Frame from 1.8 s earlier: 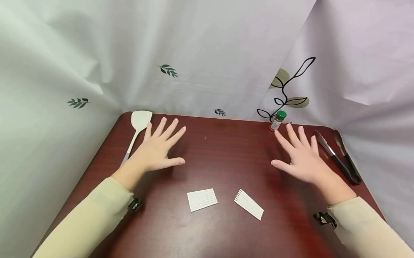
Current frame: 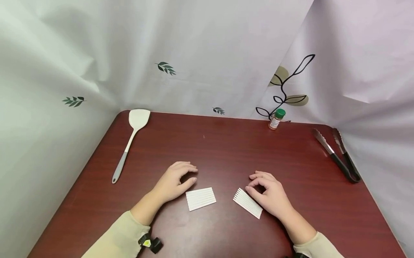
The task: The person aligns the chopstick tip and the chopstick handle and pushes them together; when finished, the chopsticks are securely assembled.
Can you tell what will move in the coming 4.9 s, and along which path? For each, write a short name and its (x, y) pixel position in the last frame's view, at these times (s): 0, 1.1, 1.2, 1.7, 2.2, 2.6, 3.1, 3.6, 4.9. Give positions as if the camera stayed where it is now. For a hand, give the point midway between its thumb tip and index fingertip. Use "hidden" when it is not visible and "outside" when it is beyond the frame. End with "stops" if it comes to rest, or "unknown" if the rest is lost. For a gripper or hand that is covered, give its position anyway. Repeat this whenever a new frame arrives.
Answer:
white chopstick handle: (199, 189) (199, 189) (199, 189) (200, 189) (200, 190) (198, 184) (196, 178) (196, 170) (210, 182)
white chopstick tip: (250, 198) (250, 198) (250, 198) (247, 195) (247, 194) (250, 194) (253, 188) (253, 178) (234, 182)
left hand: (193, 177) (203, 194) (202, 194) (201, 193) (201, 194) (199, 187) (199, 179) (200, 172) (214, 184)
right hand: (246, 192) (242, 198) (242, 199) (243, 198) (243, 199) (244, 197) (246, 190) (246, 179) (224, 184)

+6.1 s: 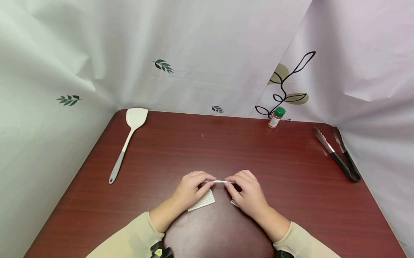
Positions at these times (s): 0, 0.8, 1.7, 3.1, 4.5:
white chopstick tip: (232, 183) (231, 182) (231, 184) (231, 187) (236, 172)
right hand: (222, 184) (223, 183) (223, 186) (221, 188) (237, 170)

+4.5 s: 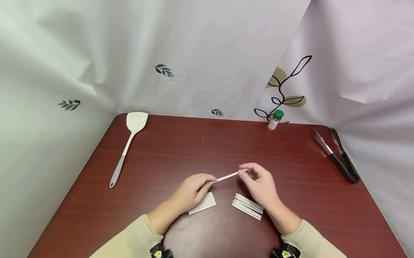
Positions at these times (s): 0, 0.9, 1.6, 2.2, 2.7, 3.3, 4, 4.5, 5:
white chopstick handle: (212, 182) (208, 185) (191, 170) (189, 169) stops
white chopstick tip: (236, 173) (218, 158) (194, 147) stops
left hand: (212, 185) (207, 192) (191, 178) (188, 178) (188, 177) (188, 174) (190, 175) (199, 187) (202, 192)
right hand: (238, 171) (216, 153) (191, 146) (187, 148) (186, 147) (192, 144) (224, 149) (235, 166) (238, 177)

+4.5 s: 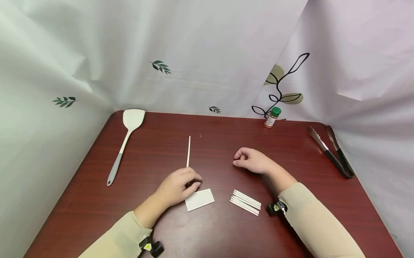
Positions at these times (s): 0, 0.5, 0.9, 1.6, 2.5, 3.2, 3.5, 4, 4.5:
white chopstick handle: (199, 191) (199, 191) (199, 191) (197, 191) (201, 199) (204, 201) (206, 196) (207, 188) (213, 195)
left hand: (197, 184) (201, 189) (202, 192) (202, 195) (204, 203) (204, 203) (207, 197) (208, 191) (215, 199)
right hand: (233, 163) (236, 174) (236, 190) (236, 200) (236, 203) (236, 203) (236, 205) (239, 192) (231, 197)

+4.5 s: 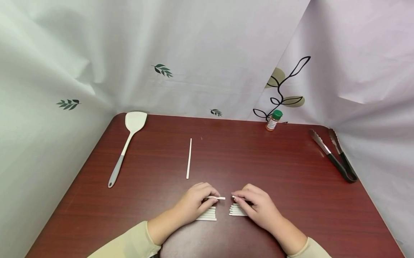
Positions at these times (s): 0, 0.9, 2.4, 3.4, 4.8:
white chopstick tip: (243, 199) (238, 205) (240, 202) (239, 205) (241, 186)
right hand: (232, 200) (226, 207) (228, 206) (227, 208) (242, 187)

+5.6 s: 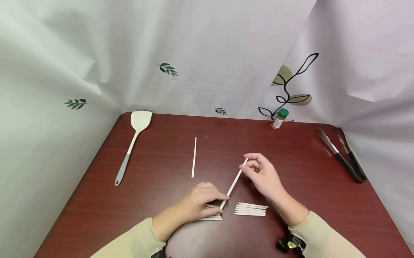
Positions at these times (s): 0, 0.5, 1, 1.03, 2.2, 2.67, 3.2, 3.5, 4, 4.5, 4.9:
white chopstick handle: (226, 199) (221, 187) (214, 177) (214, 177) (206, 168) (204, 166) stops
white chopstick tip: (241, 171) (229, 158) (218, 151) (218, 151) (207, 148) stops
left hand: (223, 208) (219, 198) (213, 188) (213, 187) (206, 179) (204, 178) (204, 177) (204, 177) (206, 177) (209, 183) (212, 192)
right hand: (240, 163) (226, 153) (214, 148) (214, 148) (202, 147) (200, 145) (202, 145) (202, 145) (210, 138) (219, 151) (231, 163)

